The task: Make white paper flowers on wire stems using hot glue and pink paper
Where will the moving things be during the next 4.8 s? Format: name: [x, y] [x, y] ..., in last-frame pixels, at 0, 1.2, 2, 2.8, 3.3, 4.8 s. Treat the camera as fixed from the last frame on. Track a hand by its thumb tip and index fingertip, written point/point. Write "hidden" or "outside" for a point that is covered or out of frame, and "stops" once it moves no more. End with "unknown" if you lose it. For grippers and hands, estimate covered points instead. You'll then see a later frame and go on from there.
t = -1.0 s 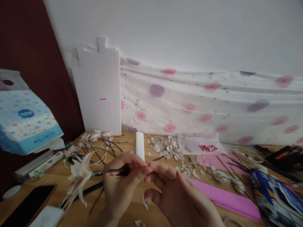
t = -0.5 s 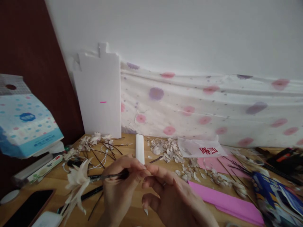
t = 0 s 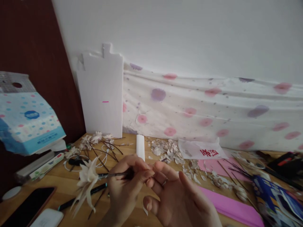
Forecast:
white paper flower on brown stem: [108, 175] [108, 169] [136, 166] [183, 146] [129, 158] [127, 161]
left hand: [151, 165]/[145, 172] [153, 165]/[146, 171] [151, 149]/[146, 167] [141, 142]/[135, 153] [141, 147]/[162, 148] [135, 156]/[162, 146]
right hand: [180, 170]/[157, 166] [211, 164]/[181, 150] [146, 177]/[148, 195] [181, 150]/[178, 163] [142, 179]/[137, 183] [193, 150]/[186, 154]

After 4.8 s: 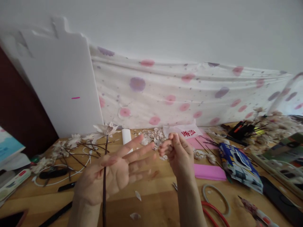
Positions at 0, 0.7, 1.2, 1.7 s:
white paper flower on brown stem: [105, 161] [109, 165] [102, 167] [162, 186]
left hand: [115, 153]/[144, 136] [118, 155]/[145, 133] [111, 149]/[137, 129] [177, 189]/[185, 163]
right hand: [174, 134]/[169, 139] [134, 164]/[134, 170] [203, 139]/[182, 153] [198, 131]/[191, 149]

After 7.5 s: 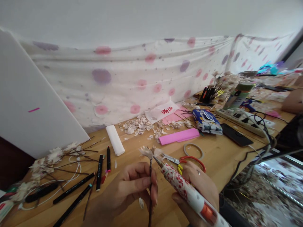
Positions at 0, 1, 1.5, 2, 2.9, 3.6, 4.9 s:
white paper flower on brown stem: [151, 180] [145, 177] [135, 174] [121, 171] [89, 163] [98, 162] [122, 161]
floral-patterned hot glue gun: [188, 192] [186, 188] [221, 154] [228, 157] stops
small white petal: [133, 189] [133, 189] [133, 189] [133, 189] [128, 180] [109, 139] [113, 131]
left hand: [152, 179]/[155, 185] [150, 169]/[151, 176] [139, 160]/[143, 164] [124, 155]/[128, 155] [90, 154]/[94, 153] [100, 148]/[104, 148] [127, 152]/[129, 155]
right hand: [172, 192]/[185, 192] [166, 184]/[180, 186] [209, 153]/[215, 157] [223, 154]/[237, 156] [137, 181]/[136, 183] [126, 139]/[126, 136] [126, 134]/[126, 134]

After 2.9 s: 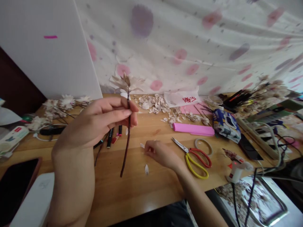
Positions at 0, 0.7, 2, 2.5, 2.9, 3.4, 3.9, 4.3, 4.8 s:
white paper flower on brown stem: [129, 123] [146, 126] [169, 134] [172, 135] [168, 133] [170, 135] [172, 136] stops
small white petal: [143, 150] [209, 96] [202, 89] [211, 88] hidden hidden hidden hidden hidden
left hand: [132, 113]/[137, 113] [150, 111]/[151, 112] [180, 126]/[175, 130] [182, 128]/[176, 132] [173, 125]/[174, 129] [176, 128]/[176, 130] [178, 129]/[176, 133] [178, 127]/[178, 130] [180, 130]/[179, 132]
right hand: [147, 153]/[147, 154] [178, 111]/[186, 108] [175, 106]/[180, 106] [177, 107]/[182, 105] [196, 109]/[186, 130] [191, 110]/[176, 126] [201, 109]/[180, 112] [203, 107]/[182, 117] [196, 110]/[188, 132]

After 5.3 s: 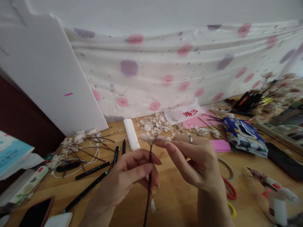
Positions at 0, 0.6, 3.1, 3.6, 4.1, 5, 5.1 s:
white paper flower on brown stem: [150, 172] [147, 172] [171, 195] [175, 201] [173, 198] [171, 199] [171, 198]
floral-patterned hot glue gun: [275, 189] [275, 189] outside outside outside outside outside
left hand: [155, 163]/[159, 163] [153, 164]/[159, 164] [186, 210]/[182, 204] [189, 226]/[190, 217] [186, 219]/[190, 213] [184, 207]/[185, 213] [182, 203]/[183, 210]
right hand: [165, 144]/[165, 162] [165, 144]/[160, 157] outside outside outside [203, 219]/outside [204, 224]/outside

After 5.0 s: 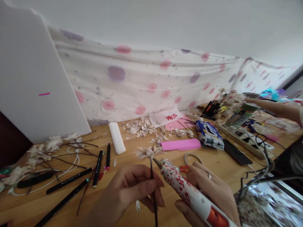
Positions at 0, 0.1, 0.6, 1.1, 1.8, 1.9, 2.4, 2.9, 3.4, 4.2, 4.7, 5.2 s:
white paper flower on brown stem: [152, 180] [152, 179] [124, 170] [115, 166] [99, 169] [99, 169] [114, 160] [130, 153] [133, 152] [137, 149] [135, 147] [137, 149]
floral-patterned hot glue gun: [192, 194] [193, 195] [226, 167] [221, 165] stops
small white petal: [138, 206] [138, 206] [138, 206] [138, 206] [133, 204] [135, 201] hidden [133, 123] [137, 120] [143, 117] hidden hidden
left hand: [161, 181]/[163, 188] [160, 180]/[161, 187] [129, 155]/[128, 151] [117, 153]/[122, 147] [102, 149]/[106, 146] [101, 151]/[106, 146] [122, 151]/[125, 152] [138, 151]/[139, 154] [138, 149]/[141, 152] [141, 146]/[144, 148] [138, 145]/[143, 147] [141, 145]/[144, 149]
right hand: [175, 190]/[190, 197] [176, 194]/[191, 197] [210, 165]/[214, 170] unknown

